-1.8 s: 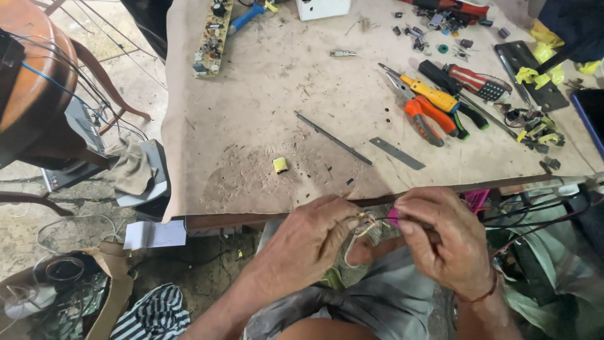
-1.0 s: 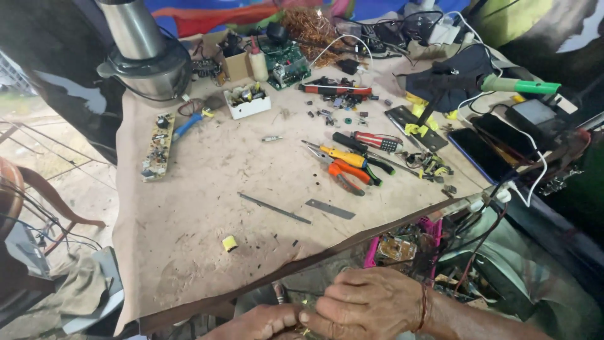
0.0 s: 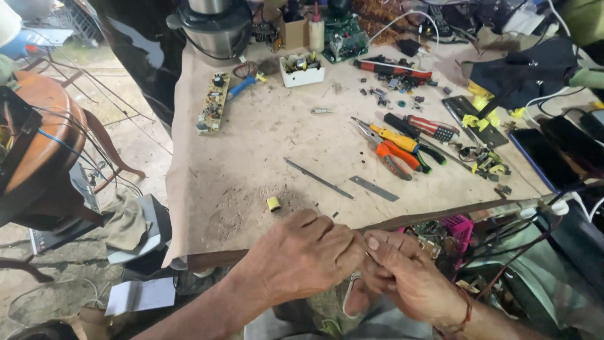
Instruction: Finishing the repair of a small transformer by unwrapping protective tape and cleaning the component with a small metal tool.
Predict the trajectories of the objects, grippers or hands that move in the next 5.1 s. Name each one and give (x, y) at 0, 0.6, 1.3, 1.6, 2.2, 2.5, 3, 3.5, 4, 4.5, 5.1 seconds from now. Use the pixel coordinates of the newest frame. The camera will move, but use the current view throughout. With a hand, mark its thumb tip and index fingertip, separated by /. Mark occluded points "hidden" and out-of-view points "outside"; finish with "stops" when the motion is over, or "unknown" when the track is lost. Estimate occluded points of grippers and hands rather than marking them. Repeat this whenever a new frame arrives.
twisted bundle of copper wire: (366, 249) (370, 247) (374, 245) (359, 249) (358, 252) (357, 264) (360, 283) (342, 239) outside hidden hidden
left hand: (354, 234)/(349, 241) (350, 238)/(351, 235) (359, 244)/(361, 239) (348, 242)/(349, 241) (336, 241)/(335, 248) (339, 263)/(350, 258) (348, 265)/(352, 263) (330, 256)/(328, 227) (286, 220)/(290, 201) (283, 215)/(283, 189) (272, 203)/(273, 186)
right hand: (368, 241)/(380, 266) (370, 242)/(373, 271) (383, 242)/(386, 274) (373, 247)/(367, 232) (373, 260)/(352, 257) (365, 261)/(367, 256) (373, 285)/(366, 315) (360, 253)/(355, 236) outside (417, 119)/(412, 113) (385, 197)/(384, 181)

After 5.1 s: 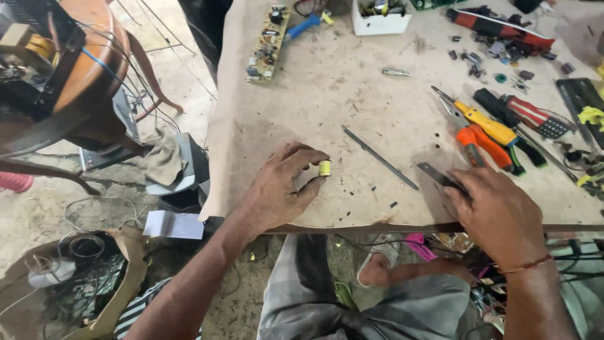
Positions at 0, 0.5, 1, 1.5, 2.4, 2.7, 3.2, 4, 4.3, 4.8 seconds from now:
small yellow-taped transformer: (325, 169) (305, 154) (343, 166) (366, 182) (395, 219) (399, 219) (391, 221) (378, 221) (378, 226) (377, 231)
flat grey cutter blade: (442, 179) (441, 177) (432, 241) (407, 236) (424, 217) (422, 219) (418, 219) (395, 236) (391, 242) (389, 243)
left hand: (321, 179)/(324, 159) (302, 166)/(308, 147) (334, 171)/(348, 152) (350, 187)/(372, 171) (389, 237)/(392, 208) (392, 237)/(397, 205) (394, 236)/(395, 209) (377, 236)/(373, 213) (377, 240)/(369, 223) (374, 247)/(371, 233)
right hand: (449, 193)/(452, 172) (448, 186)/(443, 169) (434, 240)/(424, 234) (406, 245)/(392, 226) (407, 221)/(396, 207) (408, 224)/(395, 212) (419, 229)/(400, 209) (394, 254)/(386, 214) (388, 254)/(384, 212) (387, 255)/(383, 220)

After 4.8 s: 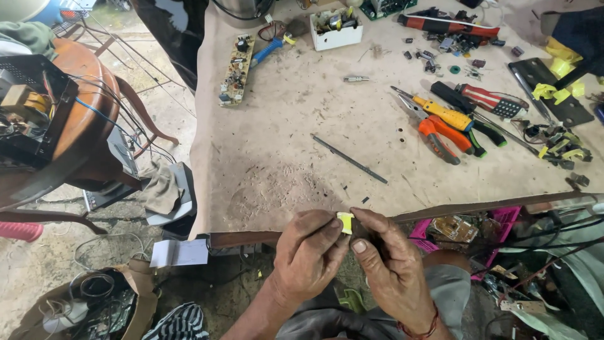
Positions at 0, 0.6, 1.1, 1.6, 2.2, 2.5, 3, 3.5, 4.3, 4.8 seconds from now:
small yellow-taped transformer: (344, 223) (351, 229) (354, 231) (349, 217) (352, 207) (356, 195) (353, 183) (347, 181) (339, 182) (343, 185)
flat grey cutter blade: (360, 233) (371, 236) (381, 238) (388, 222) (398, 208) (408, 211) (424, 190) (410, 179) (383, 175) (372, 189)
curled strip of pale tape: hidden hidden hidden hidden (366, 200) (374, 197) (394, 182) (397, 173) (356, 187) (356, 187)
left hand: (346, 239)/(337, 225) (352, 243)/(346, 217) (355, 249)/(350, 221) (343, 221)/(354, 206) (361, 220)/(357, 202) (365, 207)/(361, 182) (357, 191)/(354, 178) (347, 184)/(352, 161) (334, 183)/(340, 172) (332, 191)/(344, 170)
right hand: (360, 245)/(355, 213) (361, 252)/(361, 218) (366, 238)/(359, 222) (369, 216)/(369, 204) (380, 200)/(375, 195) (390, 200)/(388, 194) (404, 180)/(395, 182) (400, 172)/(388, 160) (375, 189)/(383, 160) (378, 206)/(375, 189)

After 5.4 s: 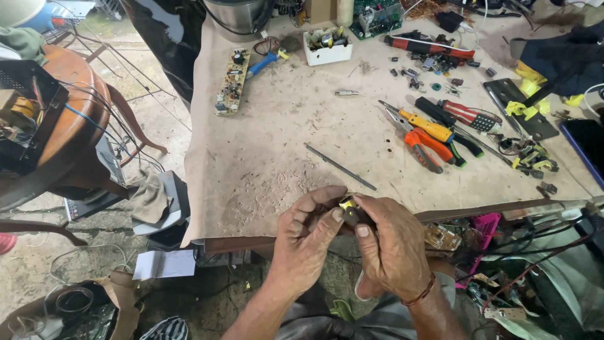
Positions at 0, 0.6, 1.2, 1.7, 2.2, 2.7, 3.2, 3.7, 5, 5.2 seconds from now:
small yellow-taped transformer: (345, 205) (345, 209) (341, 218) (344, 213) (349, 215) (347, 217) (355, 226) (352, 218) (342, 210) (344, 209)
flat grey cutter blade: (352, 216) (353, 217) (366, 209) (353, 223) (356, 224) (351, 225) (367, 233) (386, 241) (384, 218) (383, 222)
left hand: (340, 214)/(347, 193) (339, 214)/(343, 202) (338, 215)/(338, 209) (336, 213)/(343, 205) (342, 221)/(348, 209) (346, 222)/(346, 211) (348, 223)/(347, 217) (350, 230)/(345, 220) (338, 217)/(341, 197) (340, 218)/(339, 198)
right hand: (362, 227)/(358, 197) (362, 229)/(354, 200) (377, 218)/(369, 195) (359, 233)/(352, 203) (360, 234)/(357, 205) (364, 234)/(355, 207) (380, 233)/(364, 211) (361, 235)/(364, 211) (374, 207)/(369, 199) (366, 215)/(363, 193)

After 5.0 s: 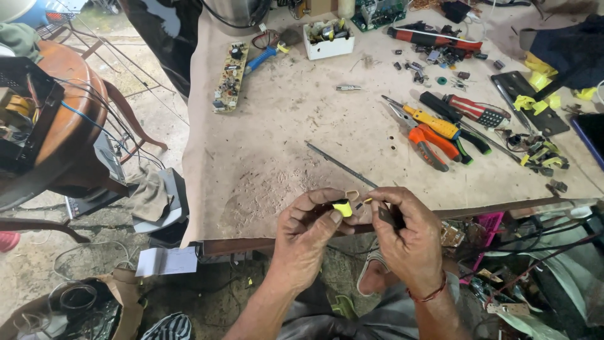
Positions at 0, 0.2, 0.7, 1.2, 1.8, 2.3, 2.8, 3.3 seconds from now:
small yellow-taped transformer: (343, 209) (345, 208) (354, 206) (357, 212) (359, 217) (364, 218) (355, 209) (354, 213)
flat grey cutter blade: (387, 216) (386, 221) (386, 226) (381, 237) (373, 236) (400, 220) (373, 221) (362, 225)
left hand: (339, 216)/(342, 195) (340, 217)/(339, 196) (353, 220)/(350, 196) (355, 226)/(355, 202) (350, 231)/(361, 203) (357, 227)/(364, 204) (351, 223)/(351, 207) (351, 227)/(346, 213)
right hand: (376, 205)/(370, 196) (368, 214)/(364, 191) (365, 215)/(365, 205) (379, 220)/(368, 201) (374, 243)/(371, 207) (379, 210)/(381, 202) (381, 235)/(373, 207) (365, 236)/(363, 205)

